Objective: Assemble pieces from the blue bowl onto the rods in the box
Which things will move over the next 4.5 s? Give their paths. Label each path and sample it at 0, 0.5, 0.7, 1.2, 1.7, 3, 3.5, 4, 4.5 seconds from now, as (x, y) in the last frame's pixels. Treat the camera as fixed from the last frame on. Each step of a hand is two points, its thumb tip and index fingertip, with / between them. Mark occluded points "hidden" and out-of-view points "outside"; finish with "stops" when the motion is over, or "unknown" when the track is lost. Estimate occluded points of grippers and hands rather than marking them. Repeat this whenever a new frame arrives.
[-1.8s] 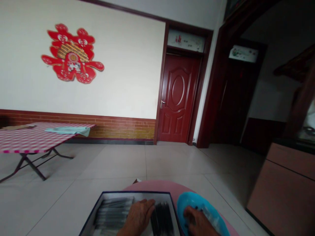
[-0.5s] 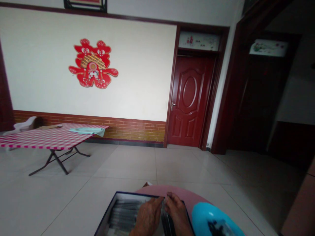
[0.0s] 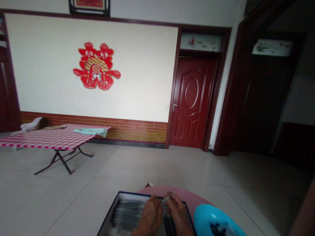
clear pen barrel: hidden hidden hidden hidden hidden hidden hidden (138, 206) (153, 199)
left hand: (160, 203)/(163, 205) (158, 205)/(162, 210) (160, 205)/(163, 210) (161, 206)/(166, 203) (150, 202)/(154, 204) (129, 217)/(131, 217) (122, 232)/(126, 235) (129, 195)/(130, 205) (153, 186)/(153, 183)
right hand: (167, 198)/(166, 193) (166, 201)/(164, 200) (166, 201)/(164, 201) (169, 199)/(168, 195) (172, 196)/(171, 192) unknown

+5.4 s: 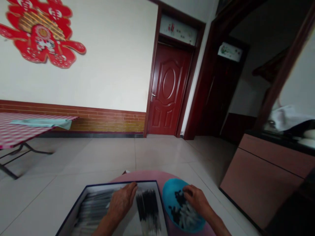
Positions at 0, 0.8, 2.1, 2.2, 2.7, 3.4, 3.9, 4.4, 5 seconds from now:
left hand: (135, 188)/(137, 184) (129, 186)/(131, 183) (131, 189)/(134, 186) (131, 189)/(134, 187) (133, 190)/(136, 192) (132, 191)/(138, 179) (131, 189)/(137, 185) (132, 191)/(136, 189) (132, 191)/(136, 188)
right hand: (186, 192)/(182, 192) (142, 201)/(138, 201) (145, 179)/(142, 180) (144, 180)/(141, 183) (141, 182)/(139, 182) (140, 182)/(137, 184) (163, 180)/(160, 180) (189, 210)/(185, 214) (188, 211)/(184, 208)

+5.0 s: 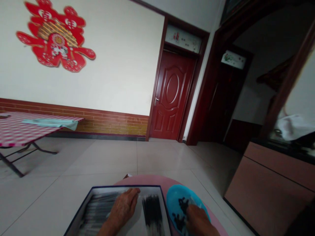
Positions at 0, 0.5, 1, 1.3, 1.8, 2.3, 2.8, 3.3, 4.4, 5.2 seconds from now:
translucent pen tip: hidden (155, 184) (140, 188) (140, 189) hidden hidden hidden hidden hidden hidden
small black pen plug: hidden hidden hidden hidden hidden hidden hidden (142, 181) (137, 187) (138, 186)
left hand: (136, 196)/(140, 193) (136, 195)/(140, 187) (134, 192)/(138, 189) (134, 193)/(139, 191) (134, 194)/(139, 189) (135, 193)/(139, 188) (135, 195)/(139, 189) (134, 192)/(137, 186) (132, 191)/(135, 185) (134, 192)/(138, 187)
right hand: (192, 220)/(188, 217) (157, 186)/(156, 186) (143, 188)/(140, 184) (143, 188)/(141, 183) (147, 185)/(146, 181) unknown

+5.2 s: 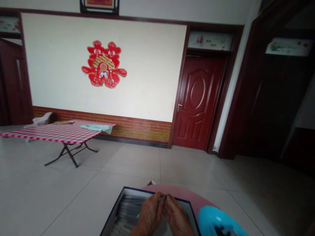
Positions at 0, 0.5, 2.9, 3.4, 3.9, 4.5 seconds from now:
clear pen barrel: (163, 197) (162, 199) (164, 201) (163, 203) stops
left hand: (161, 202)/(165, 197) (160, 203)/(164, 200) (160, 205)/(163, 207) (159, 204)/(163, 206) (161, 207)/(163, 210) (160, 206)/(162, 209)
right hand: (169, 198)/(166, 195) (165, 199)/(164, 196) (167, 201)/(164, 207) (169, 199)/(164, 206) (167, 199)/(163, 211) (165, 200)/(163, 210)

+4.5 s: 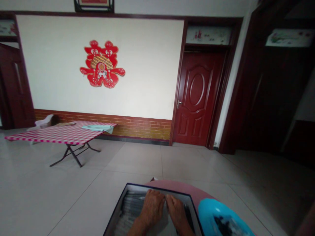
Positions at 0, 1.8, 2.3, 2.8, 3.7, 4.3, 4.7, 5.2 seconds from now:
clear pen barrel: hidden (156, 189) (155, 191) (165, 199) (164, 192) (170, 198) stops
left hand: (162, 199)/(164, 203) (156, 182)/(157, 189) (156, 189)/(156, 181) (164, 199)/(165, 197) (162, 197)/(166, 189) (163, 203)/(171, 196) unknown
right hand: (167, 194)/(165, 204) (164, 195)/(160, 206) (172, 190)/(168, 195) unknown

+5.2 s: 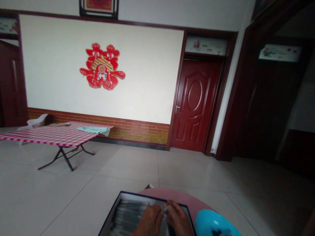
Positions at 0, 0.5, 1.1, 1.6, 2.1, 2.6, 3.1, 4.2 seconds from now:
clear pen barrel: (164, 210) (164, 212) (163, 214) (163, 205) (143, 201) hidden hidden hidden
left hand: (162, 212)/(163, 216) (161, 217)/(163, 216) (160, 220)/(165, 212) (158, 207)/(160, 209) (138, 206)/(138, 210) (133, 210)/(137, 209) (140, 203)/(140, 206) (153, 213)/(156, 217)
right hand: (169, 205)/(165, 203) (168, 208)/(165, 208) (168, 208)/(165, 208) (171, 204)/(170, 200) (166, 207)/(163, 205) (163, 210)/(161, 209) (158, 224)/(152, 229) (214, 231)/(215, 232)

